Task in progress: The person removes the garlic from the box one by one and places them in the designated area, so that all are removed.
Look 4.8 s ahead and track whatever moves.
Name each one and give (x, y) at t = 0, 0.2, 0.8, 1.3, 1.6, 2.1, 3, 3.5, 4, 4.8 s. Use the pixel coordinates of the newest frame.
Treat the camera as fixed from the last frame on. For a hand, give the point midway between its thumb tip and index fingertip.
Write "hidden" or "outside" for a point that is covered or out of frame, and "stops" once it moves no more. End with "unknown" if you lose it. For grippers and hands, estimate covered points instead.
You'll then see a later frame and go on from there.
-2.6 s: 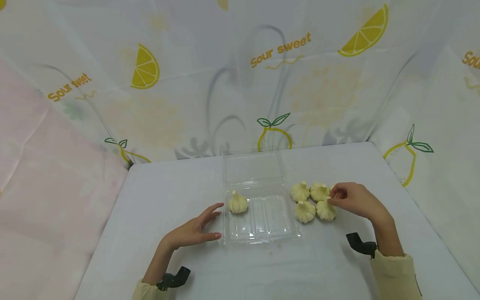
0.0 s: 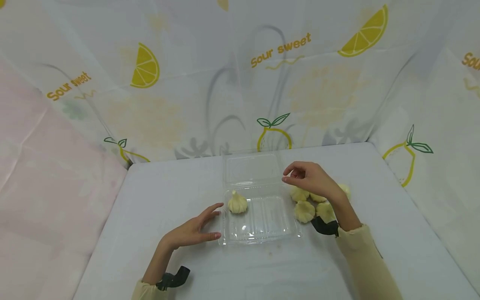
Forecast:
white garlic bulb: (237, 203) (237, 203) (237, 203) (237, 203) (237, 203) (237, 203) (237, 203) (238, 204) (238, 204) (251, 200)
right hand: (279, 180) (272, 179) (256, 177) (244, 181) (239, 183) (232, 187) (228, 195) (228, 196) (230, 195) (245, 190)

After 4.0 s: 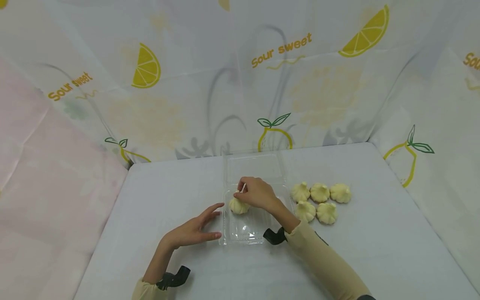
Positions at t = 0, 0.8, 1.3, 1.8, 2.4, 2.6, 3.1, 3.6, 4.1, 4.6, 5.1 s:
white garlic bulb: (239, 204) (252, 200) (265, 196) (281, 191) (296, 188) (301, 188) (316, 189) (329, 192) (341, 196) (348, 200) (349, 206)
right hand: (231, 195) (246, 190) (260, 186) (277, 181) (295, 178) (301, 178) (314, 179) (330, 181) (343, 186) (349, 190) (350, 195)

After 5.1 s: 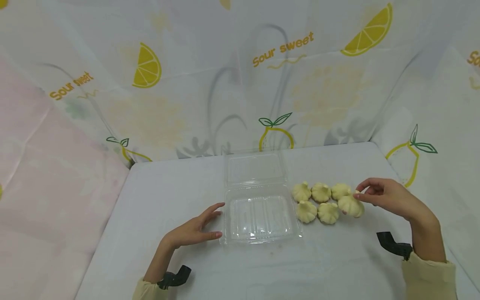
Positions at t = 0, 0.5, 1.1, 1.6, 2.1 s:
right hand: (352, 195) (351, 199) (351, 203) stops

